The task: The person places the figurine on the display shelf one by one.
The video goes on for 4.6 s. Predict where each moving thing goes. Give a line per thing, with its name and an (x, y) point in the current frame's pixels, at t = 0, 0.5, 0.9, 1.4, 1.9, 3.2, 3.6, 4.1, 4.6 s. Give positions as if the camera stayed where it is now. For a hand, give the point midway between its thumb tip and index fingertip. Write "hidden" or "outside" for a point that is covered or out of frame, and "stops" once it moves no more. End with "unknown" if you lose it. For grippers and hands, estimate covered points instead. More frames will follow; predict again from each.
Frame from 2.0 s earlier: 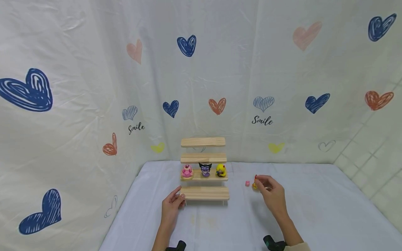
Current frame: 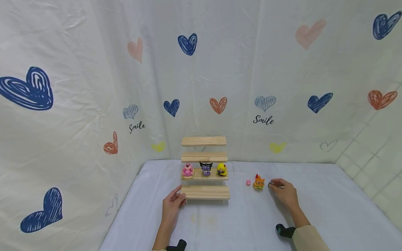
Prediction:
tiny gray figurine: (270, 185) (271, 184) (272, 182) (271, 181) (263, 179) (225, 184) (214, 188) (201, 188) (193, 188)
right hand: (278, 185) (278, 185) (279, 183) (277, 179) (268, 178) (229, 187) (218, 189) (205, 189) (197, 188)

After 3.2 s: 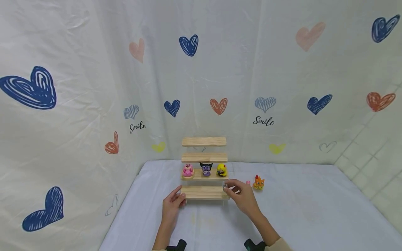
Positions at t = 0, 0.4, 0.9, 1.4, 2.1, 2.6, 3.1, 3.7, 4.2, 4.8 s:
tiny gray figurine: (225, 185) (214, 188) (202, 189) (193, 188) (189, 190) stops
right hand: (229, 187) (218, 189) (206, 189) (197, 188) (193, 189) (193, 190) (192, 190) (193, 191) (197, 190) (223, 195)

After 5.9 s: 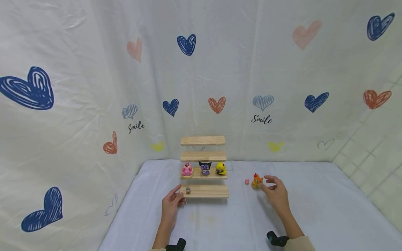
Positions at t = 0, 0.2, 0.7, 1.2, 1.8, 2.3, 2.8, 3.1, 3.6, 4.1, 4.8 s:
orange fox-like figurine: (258, 181) (258, 181) (257, 181) (257, 181) (257, 181) (259, 181) (258, 182) (253, 183) (246, 185) (237, 189) (217, 193)
right hand: (268, 181) (268, 181) (265, 181) (264, 181) (265, 182) (267, 182) (264, 182) (259, 183) (252, 185) (242, 190) (222, 194)

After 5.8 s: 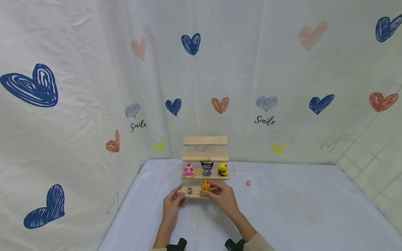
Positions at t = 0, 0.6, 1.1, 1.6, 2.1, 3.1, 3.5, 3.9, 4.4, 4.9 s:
right hand: (210, 187) (209, 187) (209, 188) (210, 188) (230, 191) (259, 183) (255, 181) stops

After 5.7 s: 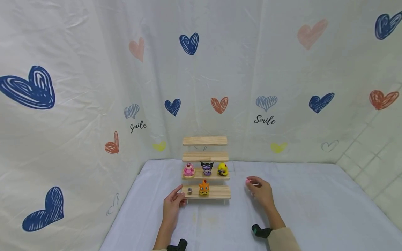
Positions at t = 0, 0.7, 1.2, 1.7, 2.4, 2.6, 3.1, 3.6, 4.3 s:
tiny pink figurine: (248, 181) (244, 181) (237, 181) (228, 184) (221, 189) stops
right hand: (253, 181) (249, 180) (241, 181) (232, 184) (225, 189) stops

